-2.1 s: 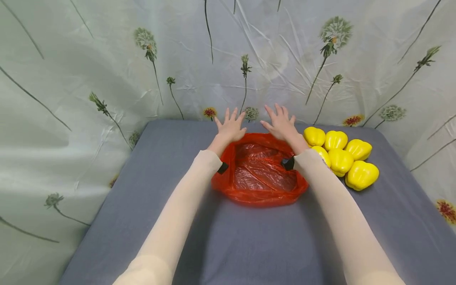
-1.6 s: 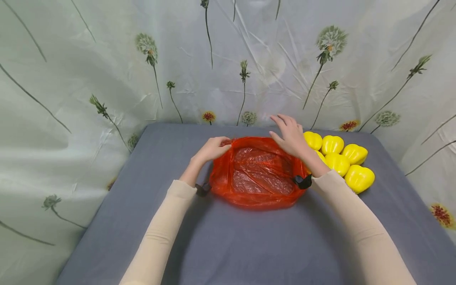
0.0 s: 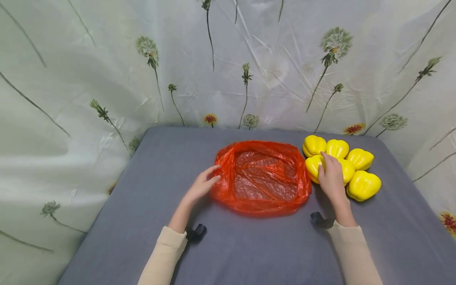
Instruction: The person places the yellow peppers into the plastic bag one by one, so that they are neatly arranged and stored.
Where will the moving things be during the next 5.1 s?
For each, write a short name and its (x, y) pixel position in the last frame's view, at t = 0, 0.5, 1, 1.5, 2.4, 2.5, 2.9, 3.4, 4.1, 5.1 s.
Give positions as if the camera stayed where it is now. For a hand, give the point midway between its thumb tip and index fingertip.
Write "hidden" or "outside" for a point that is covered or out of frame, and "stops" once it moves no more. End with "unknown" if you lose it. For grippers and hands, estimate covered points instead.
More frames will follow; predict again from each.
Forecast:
yellow bell pepper: (314, 168) (312, 169) (312, 171) (312, 168) (304, 156) (298, 157) (281, 155) (261, 153) (245, 153) (246, 156)
right hand: (320, 159) (317, 162) (313, 165) (315, 163) (308, 153) (303, 153) (285, 151) (265, 147) (246, 148) (249, 149)

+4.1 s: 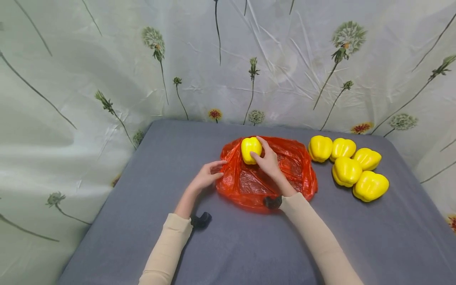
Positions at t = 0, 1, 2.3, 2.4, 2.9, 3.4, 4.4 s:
right hand: (252, 144) (254, 146) (285, 148) (292, 147) (318, 141) (328, 138) (318, 142)

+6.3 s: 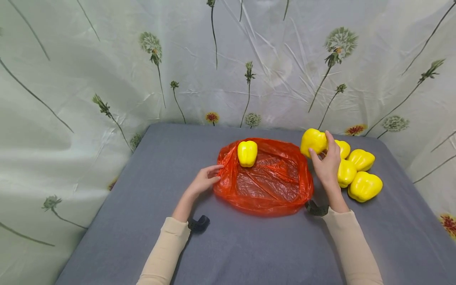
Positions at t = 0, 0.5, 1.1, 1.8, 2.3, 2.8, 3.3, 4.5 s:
yellow bell pepper: (313, 142) (298, 150) (280, 159) (269, 156) stops
right hand: (318, 141) (302, 148) (282, 155) (272, 151) (271, 150) (275, 152) (294, 157) (342, 170)

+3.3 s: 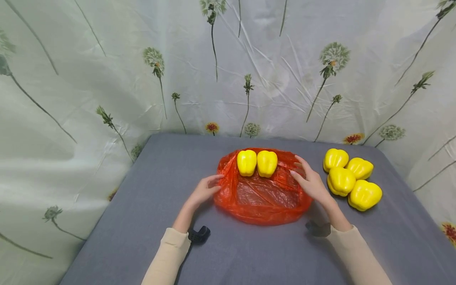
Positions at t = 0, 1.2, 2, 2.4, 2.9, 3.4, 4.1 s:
right hand: (293, 165) (340, 178) (373, 181) (381, 188) (376, 192) (371, 190) (377, 188)

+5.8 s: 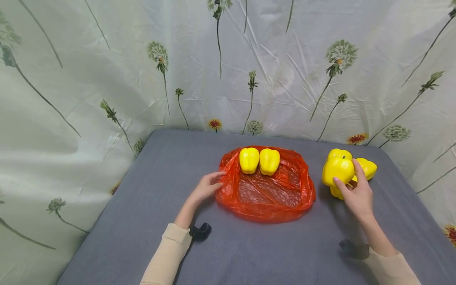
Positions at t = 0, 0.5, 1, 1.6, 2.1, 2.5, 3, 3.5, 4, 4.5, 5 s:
yellow bell pepper: (338, 172) (319, 170) (304, 170) (291, 172) (290, 169) stops
right hand: (346, 169) (325, 167) (308, 166) (295, 167) (293, 164) (291, 167) (294, 166) (307, 168) (339, 166) (357, 171) (357, 176)

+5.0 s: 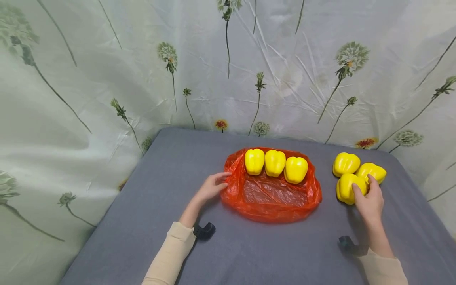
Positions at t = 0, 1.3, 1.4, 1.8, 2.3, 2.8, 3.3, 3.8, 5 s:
yellow bell pepper: (351, 188) (346, 187) (345, 187) (345, 184) (340, 182) (329, 180) (318, 180) (306, 182) (267, 190)
right hand: (365, 180) (354, 180) (353, 180) (354, 180) (349, 178) (335, 175) (324, 176) (310, 179) (268, 187)

